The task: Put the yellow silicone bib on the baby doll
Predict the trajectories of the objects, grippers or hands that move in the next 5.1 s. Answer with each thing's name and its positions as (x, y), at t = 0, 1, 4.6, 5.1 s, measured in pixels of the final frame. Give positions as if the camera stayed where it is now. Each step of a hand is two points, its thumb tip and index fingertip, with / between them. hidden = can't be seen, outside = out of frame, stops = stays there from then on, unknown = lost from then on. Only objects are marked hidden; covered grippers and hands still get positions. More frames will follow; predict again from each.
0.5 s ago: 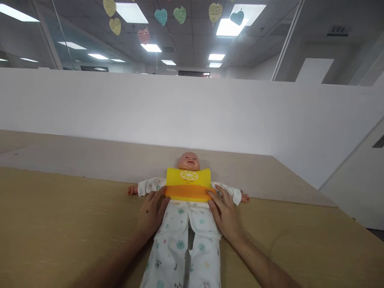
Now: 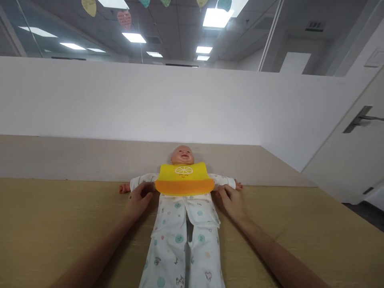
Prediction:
yellow silicone bib: (184, 178) (184, 178) outside outside
baby doll in white pajamas: (185, 210) (185, 210) (190, 261) (190, 264)
left hand: (150, 192)/(153, 184) (153, 166)/(153, 164) (176, 234)/(180, 214) (175, 238)/(182, 226)
right hand: (219, 188)/(217, 194) (213, 164)/(212, 164) unknown

